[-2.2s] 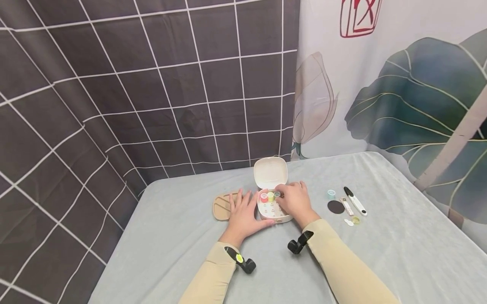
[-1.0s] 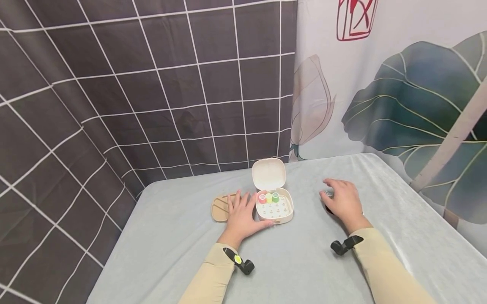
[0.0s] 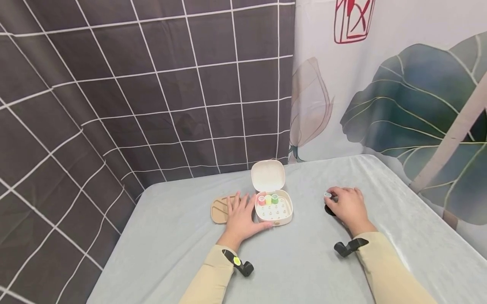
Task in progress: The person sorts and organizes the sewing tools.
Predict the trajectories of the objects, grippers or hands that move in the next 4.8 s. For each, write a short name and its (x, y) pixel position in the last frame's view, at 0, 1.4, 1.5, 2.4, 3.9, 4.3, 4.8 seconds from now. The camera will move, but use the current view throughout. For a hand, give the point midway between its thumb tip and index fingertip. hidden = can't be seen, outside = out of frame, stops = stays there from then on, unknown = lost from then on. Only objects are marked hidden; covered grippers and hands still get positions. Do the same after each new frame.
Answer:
light blue thread spool: (328, 195) (285, 194) (284, 196) stops
right hand: (332, 195) (288, 195) (287, 197) (284, 199) (285, 192) (291, 194) (284, 205)

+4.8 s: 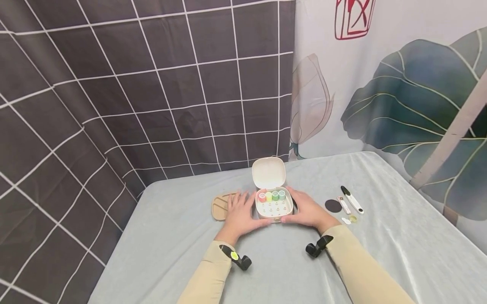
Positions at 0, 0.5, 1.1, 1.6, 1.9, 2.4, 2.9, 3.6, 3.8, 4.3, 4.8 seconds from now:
tan divider tray: (222, 206) (235, 206) (236, 206) (238, 208) (241, 206) (257, 204) (272, 203) (282, 204) stops
left hand: (266, 207) (238, 201) (236, 209) (239, 211) (242, 208) (259, 206) (273, 205) (283, 203) stops

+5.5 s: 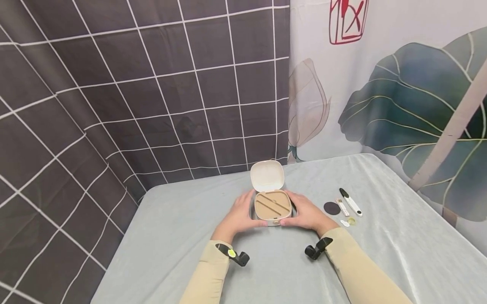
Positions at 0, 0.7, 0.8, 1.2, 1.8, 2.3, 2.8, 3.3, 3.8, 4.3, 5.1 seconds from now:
white thread snips with black cap: (351, 202) (351, 202) (351, 202) (350, 200) (349, 198) (346, 196) (328, 191) (304, 189) (285, 191) (275, 196) (268, 201)
right hand: (284, 206) (288, 206) (293, 202) (334, 179) (357, 199) (356, 203) (336, 197) (311, 193) (293, 197) (285, 202) (276, 206)

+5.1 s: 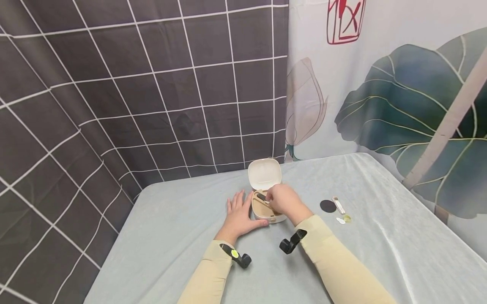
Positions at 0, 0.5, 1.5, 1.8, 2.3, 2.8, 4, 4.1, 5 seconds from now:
small white needle tube: (339, 206) (339, 206) (339, 206) (339, 206) (336, 201) (335, 200) (282, 191) (278, 193) (259, 205)
right hand: (273, 204) (268, 202) (325, 179) (340, 186) (343, 207) (344, 207) (289, 195) (284, 198) (267, 212)

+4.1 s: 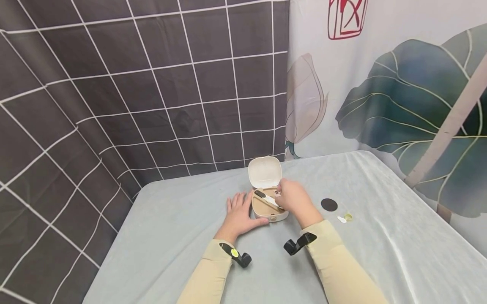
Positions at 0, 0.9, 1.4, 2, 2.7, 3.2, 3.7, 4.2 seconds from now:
small white needle tube: (278, 192) (259, 204) (257, 201) (256, 200) (262, 203) stops
right hand: (284, 197) (267, 211) (265, 205) (261, 204) (301, 189) (345, 210) (350, 219) (348, 215)

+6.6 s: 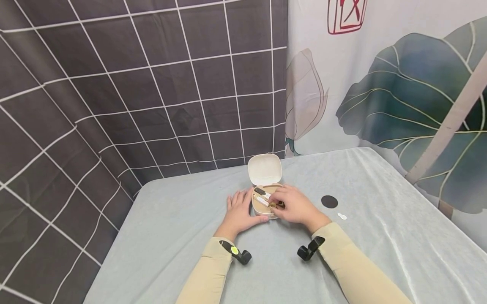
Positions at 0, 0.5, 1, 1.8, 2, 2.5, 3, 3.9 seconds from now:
right hand: (274, 208) (273, 208) (274, 208) (275, 210) (275, 211) (279, 205) (325, 200) (347, 219)

